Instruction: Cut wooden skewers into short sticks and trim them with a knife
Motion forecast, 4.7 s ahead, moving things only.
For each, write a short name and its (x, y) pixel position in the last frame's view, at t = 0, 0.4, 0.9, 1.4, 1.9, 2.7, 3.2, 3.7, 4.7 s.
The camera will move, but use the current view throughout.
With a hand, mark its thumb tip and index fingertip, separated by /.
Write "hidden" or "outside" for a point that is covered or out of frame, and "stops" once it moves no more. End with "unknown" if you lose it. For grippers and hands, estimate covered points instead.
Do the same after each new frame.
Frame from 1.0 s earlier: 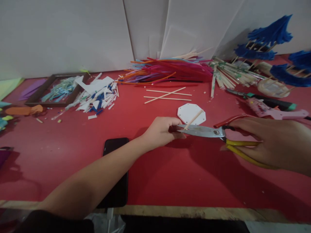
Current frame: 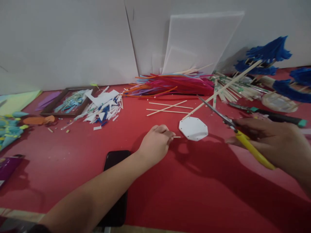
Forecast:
scissors with yellow and red handles: (235, 127) (220, 136) (215, 147) (211, 149) (210, 151) (212, 155) (211, 155) (210, 143) (208, 143)
wooden skewer: (221, 90) (200, 114) (208, 129) (215, 134) (213, 134) (223, 144) hidden hidden hidden
short wooden stick: hidden hidden hidden hidden hidden hidden hidden (189, 143) (179, 138)
left hand: (169, 137)/(174, 137) (172, 137)/(175, 124) (185, 140)/(185, 142) (186, 145)/(188, 147) (191, 149)/(191, 149) (192, 149)/(194, 154) (200, 163)/(202, 168) (191, 145)/(190, 148) (182, 137)/(180, 140)
right hand: (229, 136)/(229, 128) (216, 143)/(219, 139) (208, 155)/(214, 148) (211, 155)/(214, 152) (209, 154)/(211, 152) (200, 156)/(210, 154) (206, 153)/(223, 160) (201, 145)/(215, 150) (199, 150)/(211, 151)

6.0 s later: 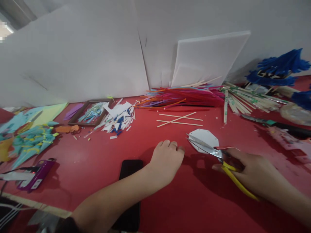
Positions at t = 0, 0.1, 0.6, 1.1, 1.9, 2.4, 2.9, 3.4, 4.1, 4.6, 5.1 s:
scissors with yellow and red handles: (220, 155) (221, 154) (220, 154) (220, 155) (250, 140) (246, 141) (243, 142) (248, 141) stops
long wooden skewer: (177, 119) (177, 119) (177, 119) (177, 119) (176, 111) (160, 112) (223, 127) (257, 158) (259, 145) (238, 135) (217, 130)
short wooden stick: hidden hidden (156, 132) (156, 133) hidden hidden (152, 134) (156, 133) (160, 133) (174, 133) (195, 153)
left hand: (172, 154)/(177, 153) (168, 156)/(174, 155) (153, 132)/(156, 131) (154, 132)/(155, 130) (162, 120)/(163, 123) (166, 125)/(166, 125) (185, 147)/(190, 146) (162, 134)/(162, 130) (152, 132)/(155, 135) (170, 135)/(172, 134) (190, 154)/(191, 155)
right hand: (211, 161)/(229, 164) (211, 161)/(230, 164) (211, 161)/(227, 163) (210, 162)/(225, 163) (247, 145)/(255, 146) unknown

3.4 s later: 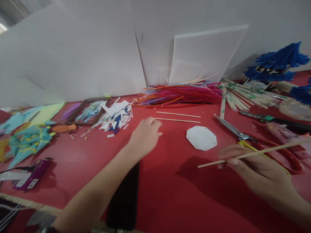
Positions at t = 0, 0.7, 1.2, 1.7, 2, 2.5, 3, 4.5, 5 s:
long wooden skewer: (253, 154) (255, 140) (233, 130) (213, 127) (203, 126) (190, 121) (203, 130) (199, 124) (206, 128)
short wooden stick: (153, 131) (157, 131) (171, 130) (191, 150) (189, 152) (186, 154) hidden hidden hidden
left hand: (159, 132)/(160, 128) (149, 131)/(152, 134) (167, 133)/(169, 132) (187, 152)/(188, 153) (185, 152)/(187, 152) (191, 152)/(183, 146) (187, 150)/(184, 147) (187, 149)/(189, 145) (189, 150)/(190, 144)
right hand: (226, 156)/(220, 161) (225, 150)/(219, 152) (212, 145)/(210, 149) (191, 141)/(191, 145) (189, 145)/(184, 144) (189, 145)/(189, 136) (188, 148)/(185, 145) (185, 145)/(199, 150) (185, 146)/(200, 152)

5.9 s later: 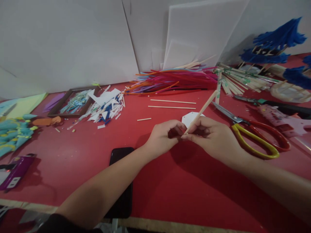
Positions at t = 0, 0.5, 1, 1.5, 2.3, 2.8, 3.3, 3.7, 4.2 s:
scissors with yellow and red handles: (237, 121) (237, 121) (237, 121) (237, 121) hidden hidden (223, 140) (221, 138) (218, 136)
long wooden skewer: (200, 113) (201, 113) (195, 111) (192, 111) (193, 115) (197, 117) (199, 120) (197, 119) (193, 119)
left hand: (184, 138)/(184, 134) (182, 138)/(179, 132) (184, 137)/(184, 129) (183, 138)/(183, 130) (187, 140)/(180, 135) stops
right hand: (179, 134)/(190, 135) (181, 134)/(184, 135) (183, 134)/(182, 134) (186, 133)/(186, 132) unknown

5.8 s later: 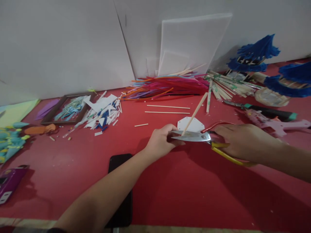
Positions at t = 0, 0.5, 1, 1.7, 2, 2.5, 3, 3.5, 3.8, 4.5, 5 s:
scissors with yellow and red handles: (208, 138) hidden hidden (204, 145) (204, 147) (203, 149) stops
long wooden skewer: (193, 116) hidden hidden (214, 111) (220, 120) (232, 126) (226, 124) (225, 126) (224, 126) (227, 128) (225, 125)
short wooden stick: hidden (166, 128) (159, 128) (150, 127) stops
left hand: (184, 145)/(177, 138) (164, 131)/(165, 130) (157, 136)/(165, 123) (180, 140)/(178, 140) (179, 145)/(180, 144) (188, 150)/(182, 148) (184, 150)/(181, 148) (187, 150)/(180, 149) (188, 149)/(183, 149) (184, 149)/(180, 147) (182, 151)/(182, 151)

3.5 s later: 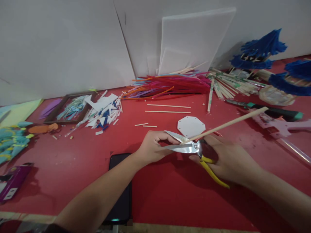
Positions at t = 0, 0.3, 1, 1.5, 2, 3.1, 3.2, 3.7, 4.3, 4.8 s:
scissors with yellow and red handles: (199, 148) (199, 148) (199, 149) (201, 149) (201, 149) (201, 149) (199, 147) (185, 134) (199, 127) (213, 120)
long wooden skewer: (225, 126) (223, 126) (227, 127) (224, 125) (226, 126) (193, 124) (188, 119) (172, 119) (187, 95) (187, 95)
short wooden stick: hidden hidden hidden hidden hidden hidden hidden hidden (165, 139) (178, 141)
left hand: (186, 150)/(180, 148) (187, 149)/(182, 149) (183, 149)/(179, 147) (181, 150)/(181, 150) (185, 151)/(183, 149) (187, 149)/(182, 146) (187, 144)/(180, 142) (173, 132)/(170, 134) (172, 129)/(169, 136) (181, 141)/(181, 143)
right hand: (192, 153)/(200, 149) (190, 155)/(199, 147) (193, 154)/(204, 151) (195, 154)/(206, 152) (195, 154)/(201, 148) (204, 155)/(206, 157) (203, 152)/(204, 156) (193, 140)/(208, 150) unknown

